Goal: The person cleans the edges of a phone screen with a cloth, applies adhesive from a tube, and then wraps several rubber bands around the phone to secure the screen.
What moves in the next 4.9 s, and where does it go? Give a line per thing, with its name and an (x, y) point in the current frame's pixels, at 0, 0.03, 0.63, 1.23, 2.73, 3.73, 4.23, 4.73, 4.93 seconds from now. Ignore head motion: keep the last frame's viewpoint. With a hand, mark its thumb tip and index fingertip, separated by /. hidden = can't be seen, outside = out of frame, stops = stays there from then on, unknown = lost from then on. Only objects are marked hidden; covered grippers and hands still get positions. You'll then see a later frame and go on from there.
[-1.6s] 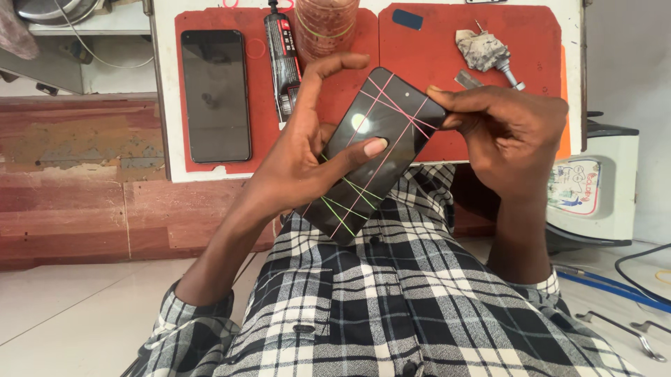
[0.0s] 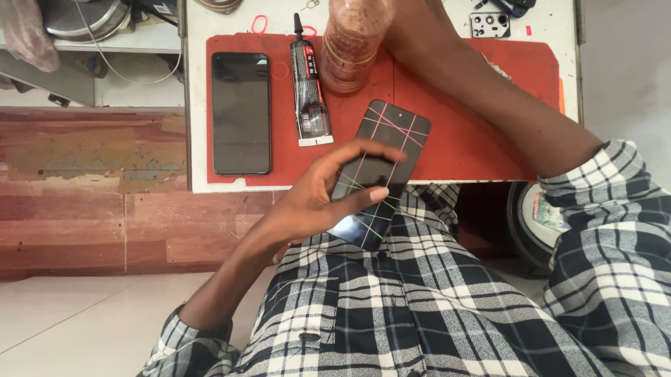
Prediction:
black smartphone with rubber bands: (380, 175) (377, 176) (364, 176) (327, 149) (397, 187) (442, 131) (443, 128) (424, 202) (406, 171)
green rubber band: hidden hidden (380, 164) (382, 185) (400, 162) (500, 122) (462, 168) (440, 188) (408, 168)
left hand: (385, 198)/(394, 152) (384, 201)/(394, 161) (377, 190)/(378, 154) (337, 162)/(335, 161) (359, 195)/(404, 173) (421, 193)/(406, 113) (425, 195)/(397, 125) (353, 206)/(403, 188) (368, 211)/(379, 164)

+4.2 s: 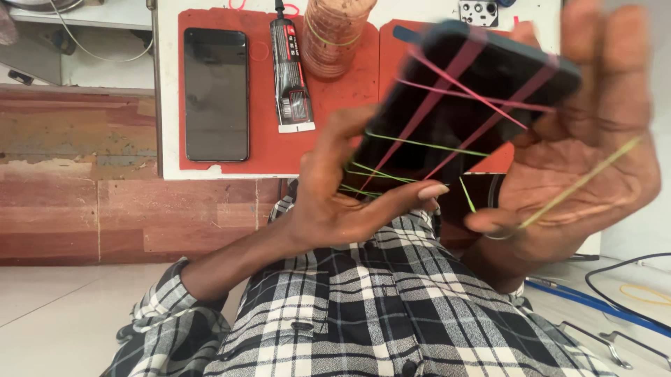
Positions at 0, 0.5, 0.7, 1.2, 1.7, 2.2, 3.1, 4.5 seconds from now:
black smartphone with rubber bands: (451, 115) (424, 193) (407, 161) (391, 135) (394, 134) (415, 133) (490, 119) (512, 110)
green rubber band: (467, 157) (442, 178) (409, 157) (385, 121) (390, 124) (410, 123) (500, 112) (514, 108)
left hand: (429, 185)/(404, 110) (351, 196)/(402, 178) (366, 201)/(378, 153) (367, 143)/(351, 92) (353, 105)/(363, 82) (356, 100)/(367, 93) (410, 156)/(414, 86) (458, 179)/(428, 90)
right hand: (466, 201)/(617, 45) (419, 199)/(408, 140) (430, 190)/(427, 146) (440, 143)/(471, 62) (429, 146)/(470, 55) (447, 159)/(471, 40) (577, 97)/(541, 51) (632, 112)/(570, 54)

